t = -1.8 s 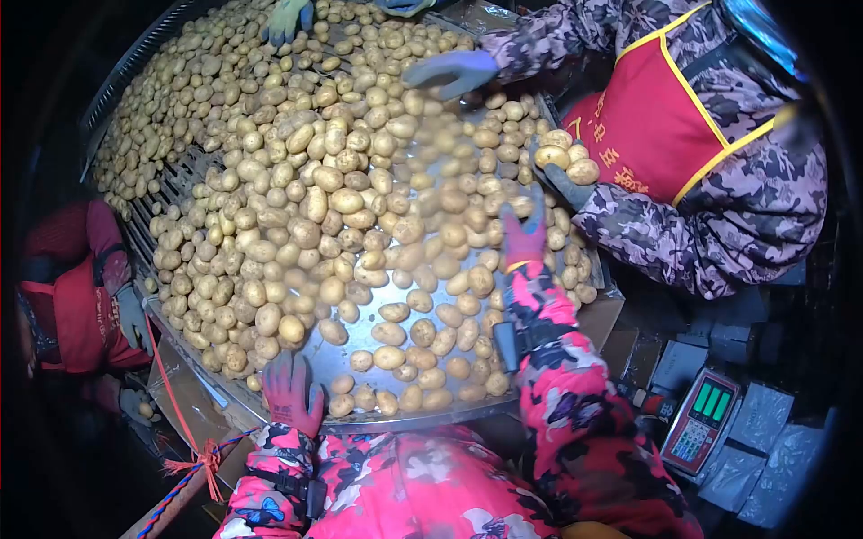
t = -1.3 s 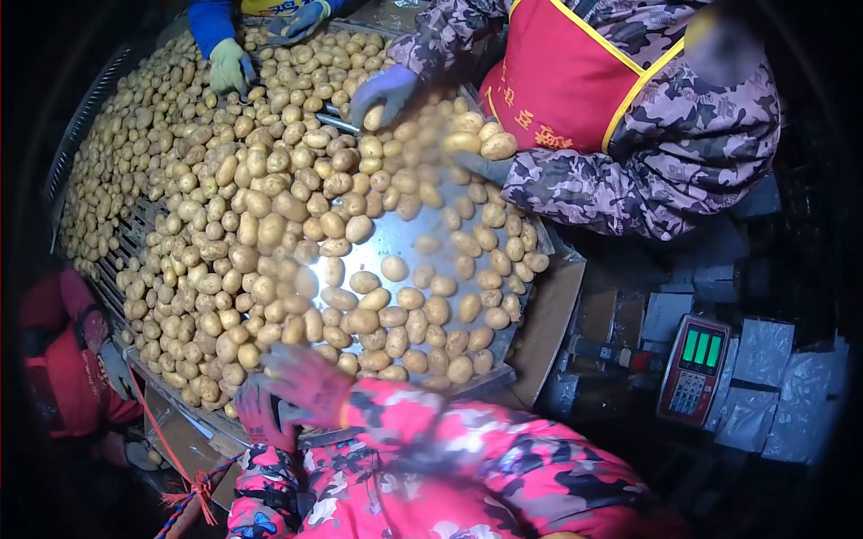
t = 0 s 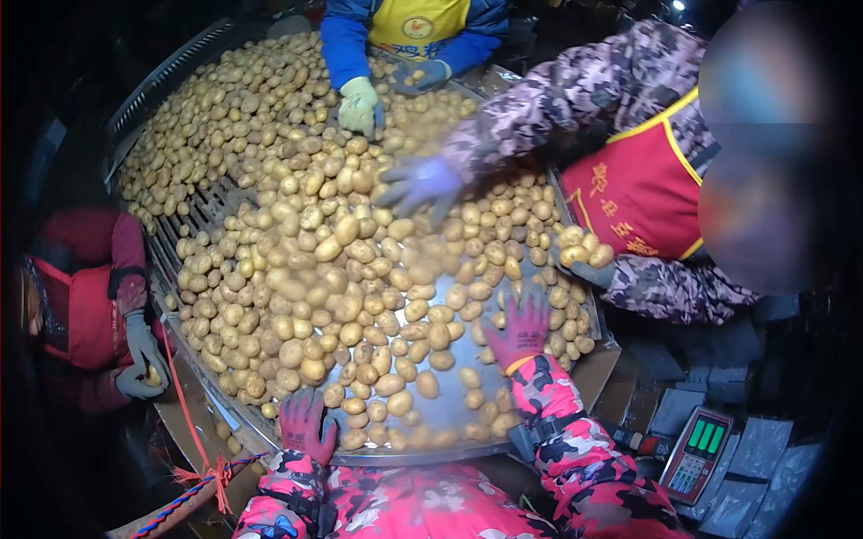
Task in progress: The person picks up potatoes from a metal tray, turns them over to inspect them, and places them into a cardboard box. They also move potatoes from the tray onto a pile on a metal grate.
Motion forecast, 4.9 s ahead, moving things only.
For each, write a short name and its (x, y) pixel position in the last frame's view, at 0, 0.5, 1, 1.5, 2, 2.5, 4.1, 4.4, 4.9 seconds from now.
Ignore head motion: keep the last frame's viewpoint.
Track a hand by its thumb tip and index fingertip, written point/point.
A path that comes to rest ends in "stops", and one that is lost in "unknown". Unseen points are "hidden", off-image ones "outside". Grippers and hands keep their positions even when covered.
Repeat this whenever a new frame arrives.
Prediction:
blemished round potato: hidden hidden hidden (419, 358) (375, 447) (367, 520) hidden hidden hidden
small yellow potato: hidden hidden hidden (462, 416) (471, 421) (354, 510) hidden hidden hidden
left hand: (334, 427)/(320, 398) (332, 427)/(319, 396) (330, 431)/(318, 402) (331, 432)/(319, 406) (362, 444)/(388, 420) (342, 487)/(383, 496) (220, 486)/(228, 480) (328, 439)/(294, 408) (410, 458)/(420, 434)
right hand: (477, 328)/(496, 299) (401, 279)/(396, 258) (403, 284)/(398, 267) (413, 378)/(403, 344) (452, 424)/(445, 405) (385, 486)/(350, 470) (434, 467)/(419, 453) (509, 454)/(490, 441) (576, 430)/(583, 408)

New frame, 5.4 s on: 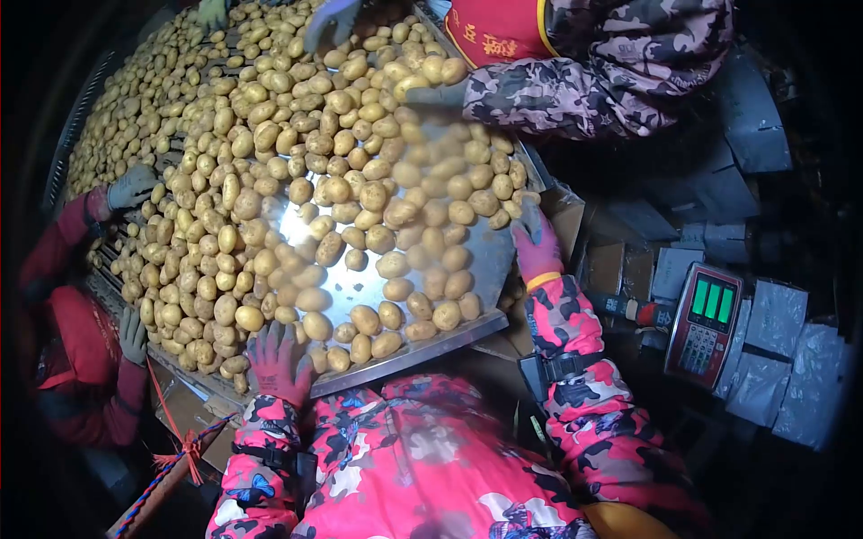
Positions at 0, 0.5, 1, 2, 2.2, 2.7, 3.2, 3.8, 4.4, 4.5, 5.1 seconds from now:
left hand: (305, 368)/(288, 329) (308, 370)/(287, 333) (299, 370)/(286, 339) (346, 357)/(329, 306) (361, 295)/(359, 238) (286, 218)/(255, 181) (294, 361)/(275, 322) (290, 355)/(281, 331) (286, 352)/(280, 327) stops
right hand: (512, 225)/(524, 200) (462, 308)/(469, 265) (315, 264)/(306, 231) (386, 271)/(387, 226) (393, 248)/(404, 202) (390, 240)/(402, 202) (413, 272)/(431, 230) (374, 229)/(392, 190) (287, 241)/(284, 222) (287, 273)/(278, 254) (254, 272)/(240, 253)

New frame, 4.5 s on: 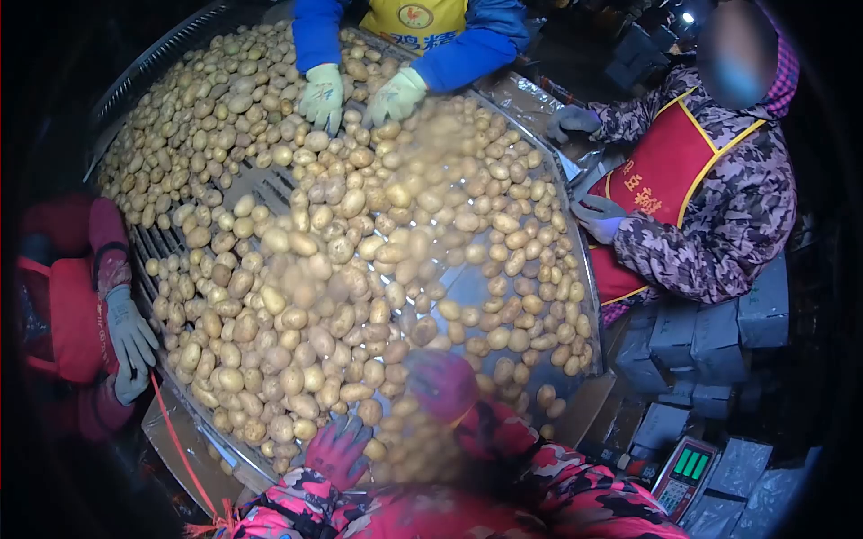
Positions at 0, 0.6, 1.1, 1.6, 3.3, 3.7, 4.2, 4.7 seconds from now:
left hand: (366, 465)/(368, 436) (384, 468)/(385, 438) (394, 467)/(394, 434) (396, 467)/(394, 434) outside (510, 495)/(516, 454) (435, 475)/(420, 425) (500, 396)/(502, 349)
right hand: (412, 384)/(410, 362) (368, 373)/(355, 346) (452, 316)/(443, 303) (446, 318)/(436, 293) (540, 434)/(535, 409) (584, 466)/(583, 444) (536, 421)/(537, 383) (623, 352)/(631, 333)

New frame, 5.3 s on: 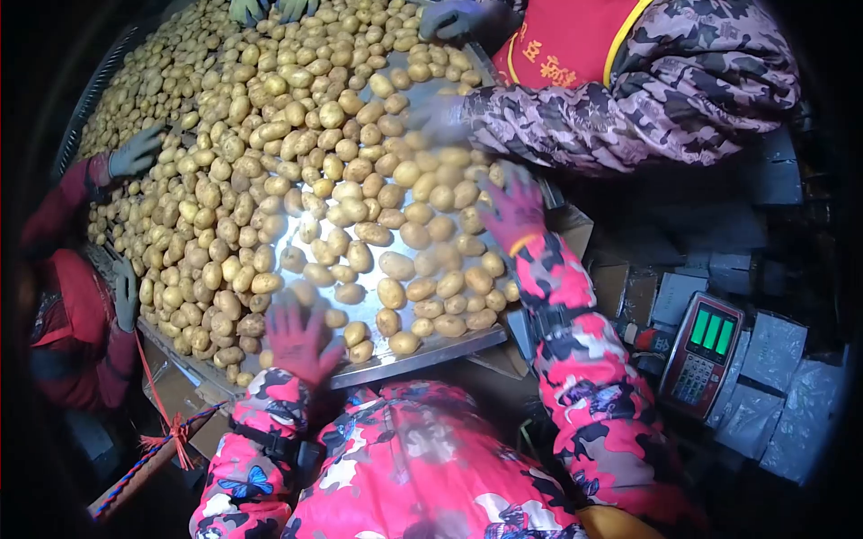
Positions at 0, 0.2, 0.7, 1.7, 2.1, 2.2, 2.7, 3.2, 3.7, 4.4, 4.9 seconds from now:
small round yellow potato: (338, 241) (338, 241) (335, 260) (310, 361) (329, 387) (332, 396) (330, 390) (340, 398) (285, 482) hidden hidden
small yellow potato: hidden hidden hidden (402, 342) (391, 339) (344, 371) (341, 372) (343, 377) (286, 462) hidden hidden
large brownish oval potato: hidden hidden hidden hidden hidden (436, 326) (445, 319) (406, 323) hidden hidden hidden
oval yellow potato: hidden hidden hidden hidden hidden (388, 344) (388, 344) (388, 344) (388, 344) (385, 344) (270, 430)
left hand: (339, 346)/(319, 303) (352, 371)/(346, 329) (342, 313)/(341, 283) (293, 342)/(321, 344) (319, 357)/(347, 353) (328, 362)/(358, 364) (323, 356)/(353, 356) (306, 357)/(353, 355) (271, 463)/(277, 449) (269, 448)/(286, 437) (276, 459)/(254, 409)
right hand: (484, 214)/(485, 179) (485, 259)/(488, 221) (468, 297)/(476, 273) (431, 337)/(414, 320) (387, 357)/(383, 320) (369, 389)/(364, 352) (442, 303)/(452, 281) (415, 343)/(393, 297) (417, 323)/(416, 289) (380, 359)/(386, 329) (322, 381)/(310, 346)

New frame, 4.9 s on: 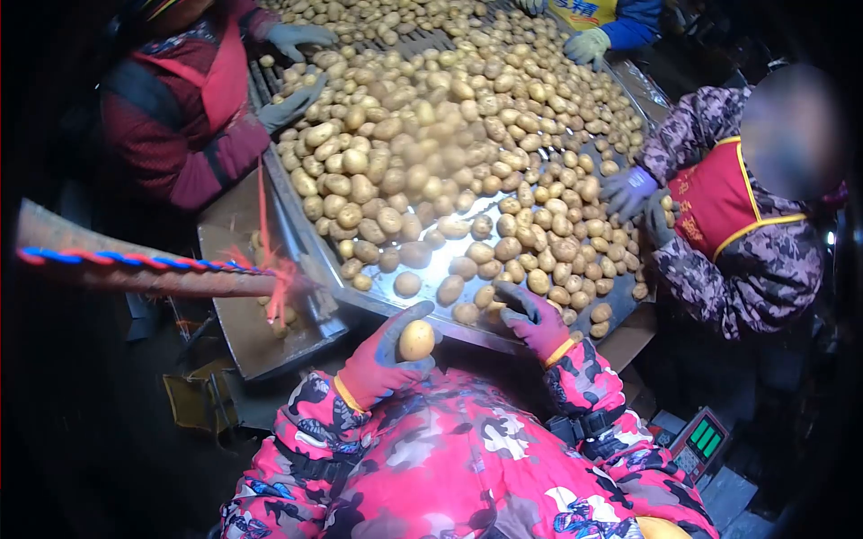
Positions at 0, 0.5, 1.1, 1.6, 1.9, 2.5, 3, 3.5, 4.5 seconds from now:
oval yellow potato: (417, 340) (292, 372) hidden hidden hidden hidden hidden hidden hidden
left hand: (429, 368)/(426, 308) (273, 380)/(289, 348) (245, 390)/(240, 368) (465, 313)/(465, 268) (447, 179)/(438, 146) (518, 273)/(521, 234) (549, 254)/(555, 215) (458, 294)/(469, 246) (460, 292)/(469, 246)
right hand: (501, 320)/(498, 289) (435, 330)/(429, 306) (452, 319)/(447, 293) (548, 311)/(569, 279) (551, 309)/(566, 278) (522, 260)/(533, 227) (579, 382)/(586, 362) (630, 304)/(647, 284) (575, 333)/(589, 302)

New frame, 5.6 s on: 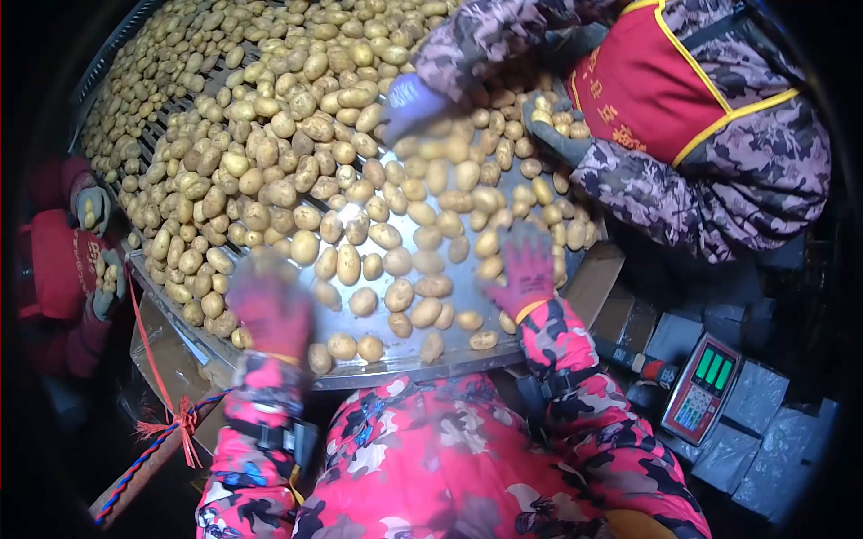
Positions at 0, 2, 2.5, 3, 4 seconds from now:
left hand: (299, 299)/(277, 275) (160, 468)/(162, 453) (319, 361)/(291, 324) (316, 239)/(295, 207) (291, 330)/(276, 298)
right hand: (482, 288)/(498, 246) (462, 349)/(452, 329) (464, 352)/(455, 328) (482, 361)/(483, 330) (535, 329)/(547, 298)

